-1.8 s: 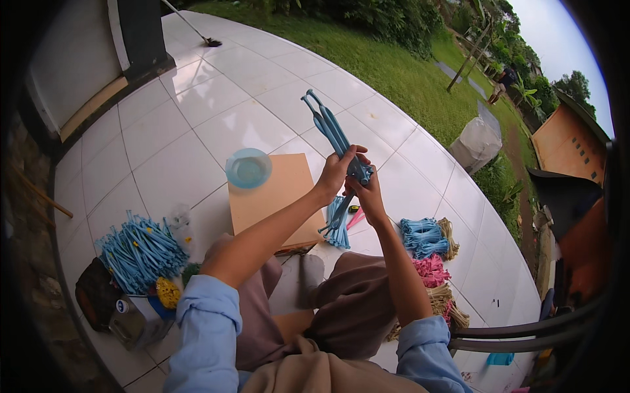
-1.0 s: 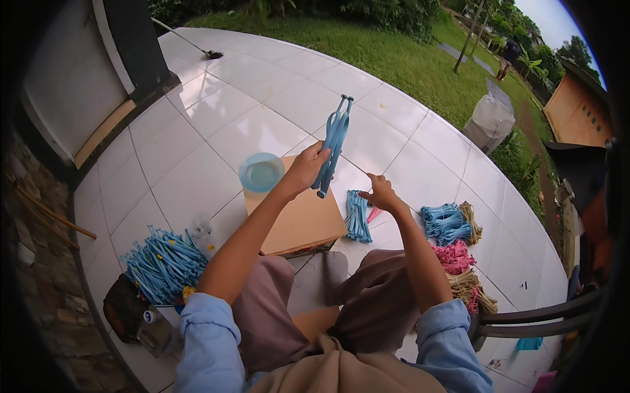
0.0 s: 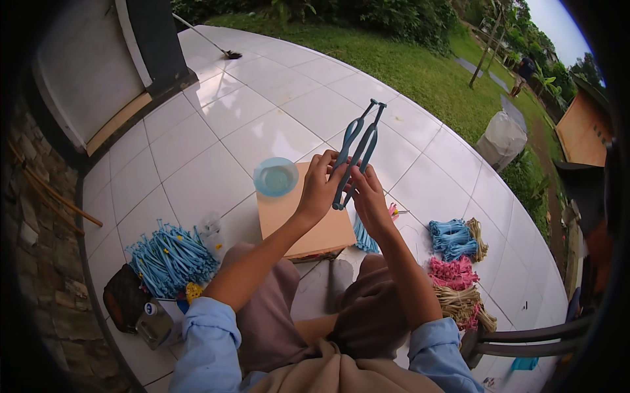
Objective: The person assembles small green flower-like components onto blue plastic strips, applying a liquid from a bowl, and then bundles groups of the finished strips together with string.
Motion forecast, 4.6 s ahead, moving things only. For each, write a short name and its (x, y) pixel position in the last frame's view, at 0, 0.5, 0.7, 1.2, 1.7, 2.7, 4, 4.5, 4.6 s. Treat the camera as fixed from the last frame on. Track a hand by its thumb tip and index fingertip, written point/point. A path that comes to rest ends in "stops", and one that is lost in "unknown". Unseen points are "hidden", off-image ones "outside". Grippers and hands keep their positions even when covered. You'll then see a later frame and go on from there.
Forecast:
small bunch of blue plastic strips: (357, 155) (365, 156) (358, 159) (366, 175) (368, 177) (384, 175) (343, 192) stops
left hand: (344, 164)/(344, 163) (346, 151)/(358, 162) (350, 156)/(358, 171) (350, 181)/(327, 138) (354, 185)/(357, 173) (322, 154)/(333, 142) (301, 211)/(321, 198) stops
right hand: (356, 167)/(347, 161) (388, 160)/(376, 176) (368, 162)/(364, 180) (374, 185)/(378, 201) (389, 181)/(392, 173) (399, 148)/(387, 140) (348, 203)/(349, 189) (347, 205)/(350, 192) (347, 207)/(350, 194)

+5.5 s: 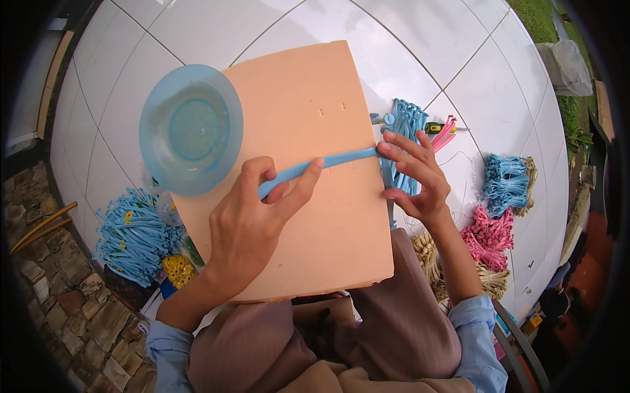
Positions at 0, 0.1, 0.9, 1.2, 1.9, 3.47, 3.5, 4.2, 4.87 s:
small bunch of blue plastic strips: (377, 152) (377, 153) (372, 150) (354, 157) (370, 151) (346, 157) (347, 156) (363, 152) (425, 204)
translucent blue bowl: (193, 130) (193, 130) (193, 130) (193, 130) (269, 90) (257, 93) stops
left hand: (278, 190)/(316, 167) (278, 190)/(315, 168) (278, 188)/(322, 162) (288, 188)/(328, 165) (292, 183)/(326, 163) (289, 188)/(327, 165) (289, 188)/(328, 164) (285, 193)/(323, 162) (315, 226)/(323, 212)
right hand: (376, 195)/(393, 158) (377, 192)/(391, 161) (379, 175)/(359, 130) (281, 109)/(276, 65) (341, 78)/(348, 32) (357, 139)/(322, 102) (358, 139)/(325, 103) (375, 174)/(353, 158) (429, 190)/(452, 198)

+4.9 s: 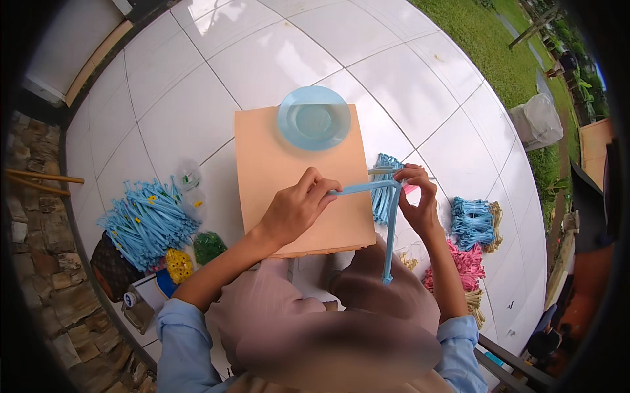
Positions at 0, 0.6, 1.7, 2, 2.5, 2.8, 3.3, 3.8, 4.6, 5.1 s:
small bunch of blue plastic strips: (392, 184) (268, 246) (390, 313) (407, 283) (453, 254) (373, 184) (370, 176) stops
left hand: (327, 196)/(335, 183) (326, 256)/(339, 263) (330, 298)/(342, 267) (324, 310)/(320, 248) (349, 242)/(342, 226) (315, 188)/(323, 182) (308, 186)/(330, 170) (310, 189)/(331, 174) (304, 190)/(329, 172) (304, 188)/(331, 170)
right hand: (396, 186)/(407, 179) (307, 193)/(299, 115) (439, 295)/(430, 242) (419, 282)/(430, 243) (481, 228)/(482, 156) (379, 183)/(399, 125) (370, 171)/(385, 112) (371, 171)/(380, 113) (368, 165)/(395, 119) (375, 175)/(357, 162)

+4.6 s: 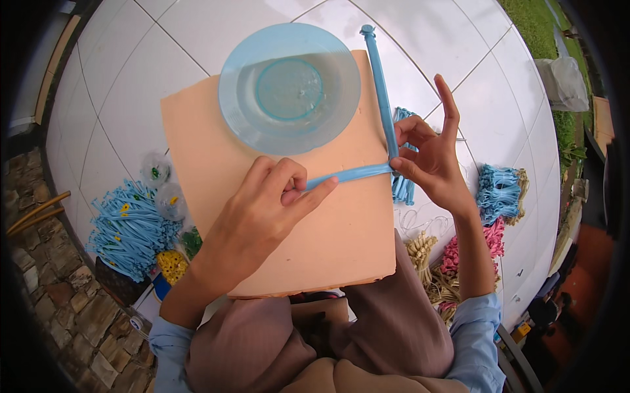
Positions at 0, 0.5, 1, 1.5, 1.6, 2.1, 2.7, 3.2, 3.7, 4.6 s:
small bunch of blue plastic strips: (390, 167) (392, 162) (390, 164) (398, 173) (421, 196) hidden (96, 282) (210, 177) (198, 193) (198, 193)
left hand: (290, 210)/(327, 179) (290, 207)/(331, 178) (293, 210)/(328, 177) (309, 213)/(327, 205) (333, 233)/(345, 233) unknown
right hand: (390, 160)/(435, 81) (399, 168)/(373, 159) (397, 170)/(367, 174) (407, 171)/(438, 131) (430, 193)/(463, 155) unknown

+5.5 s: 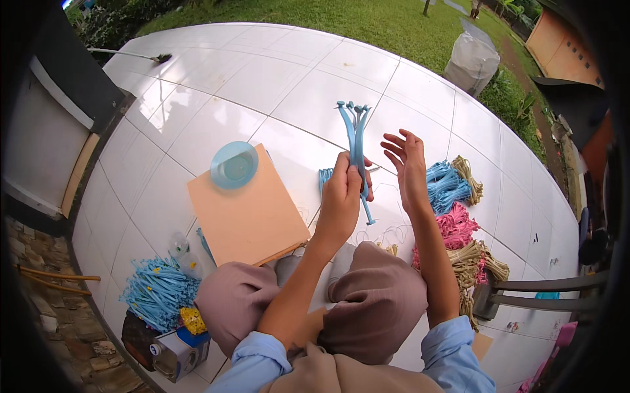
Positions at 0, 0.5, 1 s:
small bunch of blue plastic strips: (356, 157) (345, 181) (318, 174)
left hand: (349, 167)/(364, 166) (318, 212)/(309, 187) (318, 182)/(325, 176)
right hand: (412, 135)/(400, 130) (384, 134)/(378, 111) (393, 137)/(386, 122)

